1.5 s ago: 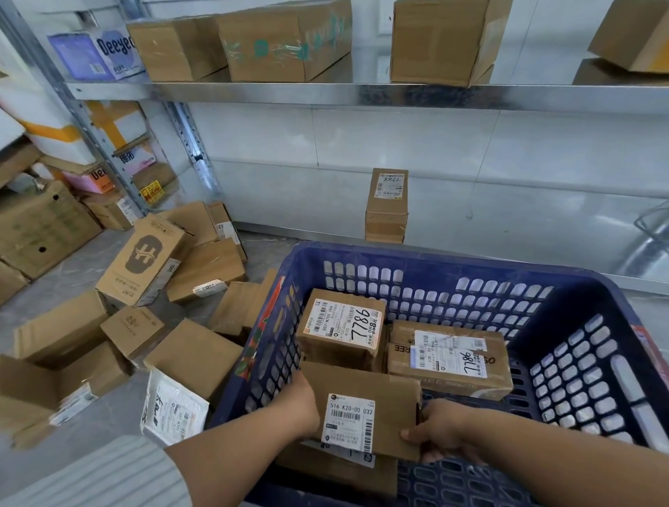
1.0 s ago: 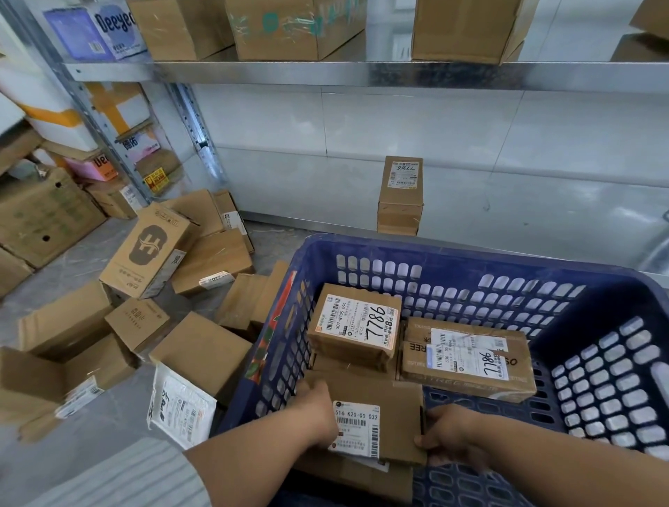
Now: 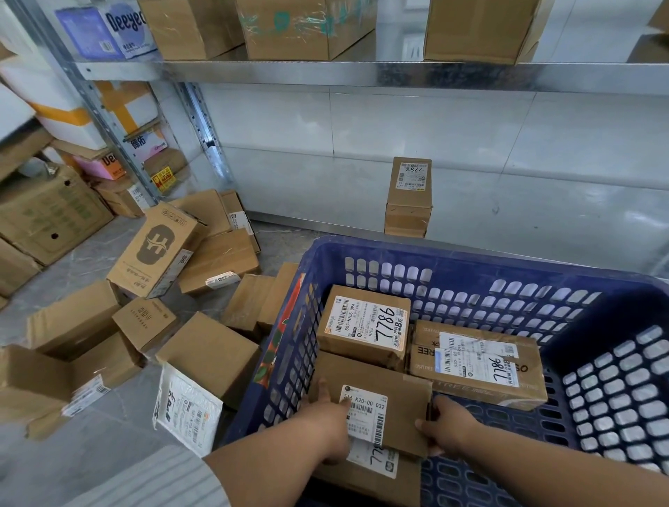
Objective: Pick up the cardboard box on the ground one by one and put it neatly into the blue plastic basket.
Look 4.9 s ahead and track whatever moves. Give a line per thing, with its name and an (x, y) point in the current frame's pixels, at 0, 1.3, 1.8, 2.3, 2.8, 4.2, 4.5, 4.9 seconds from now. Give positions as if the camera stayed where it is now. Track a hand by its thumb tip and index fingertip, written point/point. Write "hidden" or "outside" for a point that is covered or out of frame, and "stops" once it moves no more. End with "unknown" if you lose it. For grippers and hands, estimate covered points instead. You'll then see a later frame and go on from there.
flat cardboard box with small barcode label: (371, 404) (352, 403) stops
cardboard box with yellow-cornered 7786 label: (209, 358) (209, 358) (209, 358) (213, 354) (204, 342) (204, 176) (404, 261) (552, 381)
left hand: (335, 436)/(350, 389) (196, 300)/(206, 283) (235, 368)/(200, 304) (247, 368)/(214, 309) (235, 330)/(220, 303) (165, 173)/(178, 151) (359, 278)/(338, 260) (496, 378)/(454, 363)
right hand: (416, 421)/(421, 412) (224, 275)/(228, 282) (225, 296)/(225, 302) (224, 297)/(228, 304) (225, 297)/(229, 306) (276, 165)/(296, 178) (460, 217)/(448, 223) (591, 338)/(571, 343)

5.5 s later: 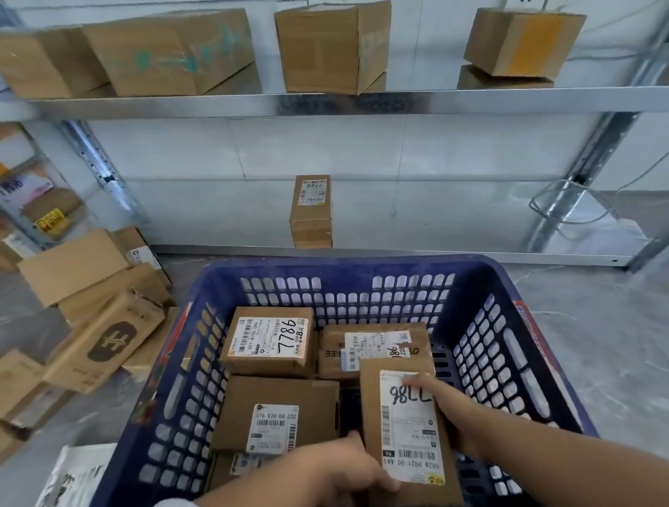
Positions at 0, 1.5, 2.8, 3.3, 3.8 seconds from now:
cardboard box with yellow-cornered 7786 label: (408, 431) (375, 426) hidden hidden (369, 425)
cardboard box with black oval logo: (108, 342) (108, 342) (128, 341) (116, 340) (98, 245)
left hand: (410, 485)/(374, 444) (356, 433)/(333, 376) (92, 353)/(86, 316) (110, 334)/(83, 302) outside/(48, 229)
right hand: (398, 385)/(397, 411) (368, 416)/(380, 418) (112, 335)/(100, 332) (102, 340)/(95, 348) (47, 242)/(88, 245)

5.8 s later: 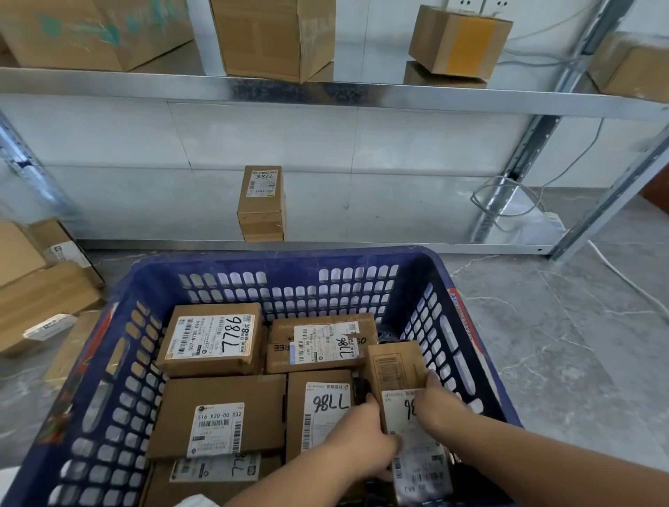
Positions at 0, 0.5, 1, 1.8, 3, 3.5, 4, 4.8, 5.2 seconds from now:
cardboard box with black oval logo: (408, 418) (404, 422) (404, 422) (400, 417) (403, 424) (395, 433) (369, 413) stops
left hand: (404, 441)/(401, 407) (402, 443)/(407, 416) (400, 448)/(409, 424) (347, 391)/(356, 393) (363, 357)/(386, 346) (352, 408)/(355, 356) (316, 494)/(349, 402) (2, 330)/(38, 319) (56, 374)/(62, 347)
right hand: (423, 386)/(433, 360) (427, 388)/(430, 358) (425, 383)/(426, 382) (368, 411)/(407, 332) (359, 378)/(389, 349) (369, 388)/(377, 344) (386, 450)/(363, 390) (57, 321)/(69, 325) (41, 339)/(58, 343)

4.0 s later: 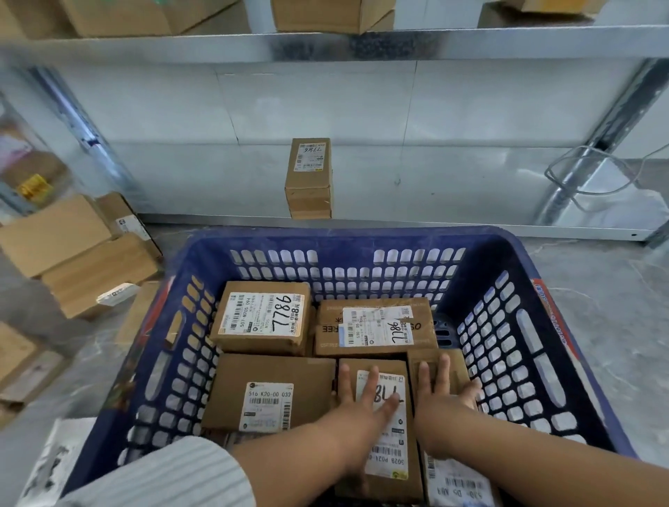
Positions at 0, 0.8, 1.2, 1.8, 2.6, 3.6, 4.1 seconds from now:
small cardboard box with red-marked label: hidden (49, 361) (49, 361) (62, 302) outside (248, 466) (248, 463)
left hand: (364, 483)/(400, 391) (64, 298)/(96, 288) (118, 338)/(123, 313) (104, 303)/(114, 311) (12, 208)/(118, 239) (222, 440)/(227, 419) (200, 444)/(214, 434)
right hand: (439, 446)/(414, 379) (111, 291)/(124, 295) (102, 306)/(117, 310) (118, 311)/(125, 308) (137, 220)/(158, 239) (275, 443)/(285, 431) (270, 439)/(278, 426)

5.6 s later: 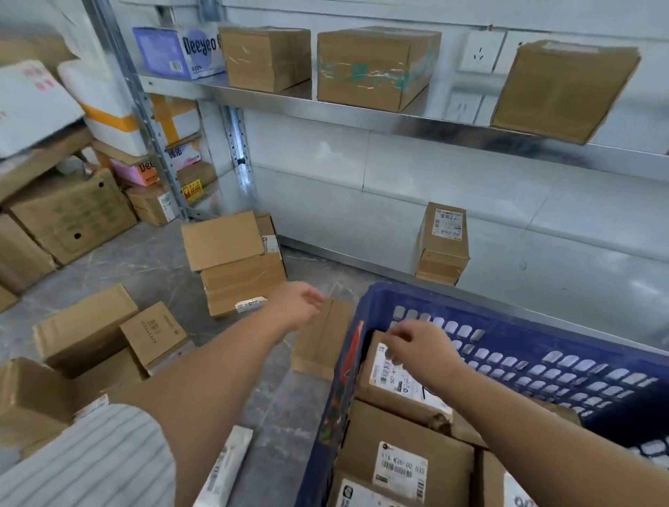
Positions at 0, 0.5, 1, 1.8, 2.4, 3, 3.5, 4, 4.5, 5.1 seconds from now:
oblong taped cardboard box with 7786 label: (323, 338) (333, 360) (313, 283) (488, 327) (439, 422) (427, 455) (417, 451) (419, 452) (416, 448) (383, 445)
left hand: (317, 315)/(327, 303) (338, 340)/(316, 336) (307, 288)/(316, 293) (416, 277)/(443, 315) (402, 406)/(397, 389) (383, 436)/(382, 371) (371, 434)/(383, 376) (375, 422)/(388, 371) (391, 431)/(385, 375) (350, 433)/(352, 376)
right hand: (388, 335)/(384, 348) (313, 289)/(303, 287) (313, 296)/(306, 299) (551, 305)/(512, 294) (474, 418)/(470, 447) (453, 442)/(455, 463) (455, 443)/(445, 459) (458, 436)/(467, 411) (458, 446)/(460, 405) (411, 438)/(400, 391)

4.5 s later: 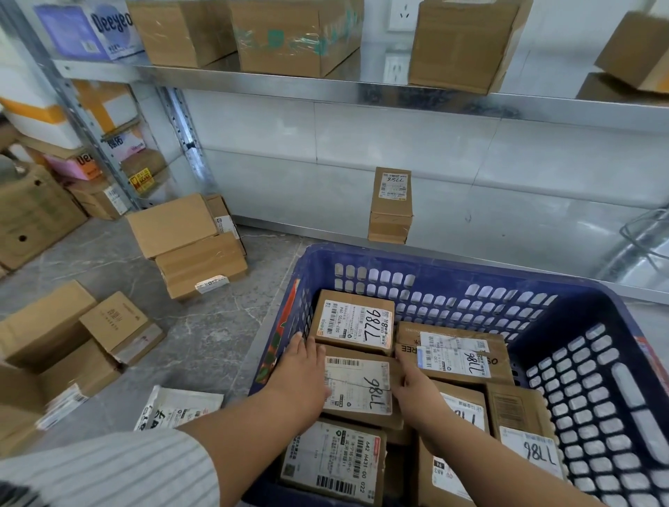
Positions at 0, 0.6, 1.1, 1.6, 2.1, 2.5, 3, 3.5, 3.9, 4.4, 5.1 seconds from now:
oblong taped cardboard box with 7786 label: (355, 387) (325, 389) (316, 387) stops
chunky taped cardboard box with white label: (18, 395) (18, 395) (18, 395) outside outside (65, 252) (343, 295) (424, 353) (446, 313) (407, 327) (402, 332)
left hand: (333, 376)/(326, 329) (296, 384)/(296, 335) (234, 292)/(240, 290) outside outside (45, 238)/(50, 259) (336, 304)/(316, 287) (359, 384)/(377, 329) (387, 373)/(384, 301) (408, 371)/(390, 333) (392, 378)/(375, 331)
right hand: (392, 379)/(395, 346) (351, 379)/(341, 341) (278, 289)/(259, 283) (113, 319)/(107, 318) (130, 318)/(123, 320) (160, 256)/(161, 251) (408, 266)/(399, 286) (432, 321)/(428, 337) (451, 306)/(457, 323) (425, 325)/(423, 339) (414, 329)/(426, 342)

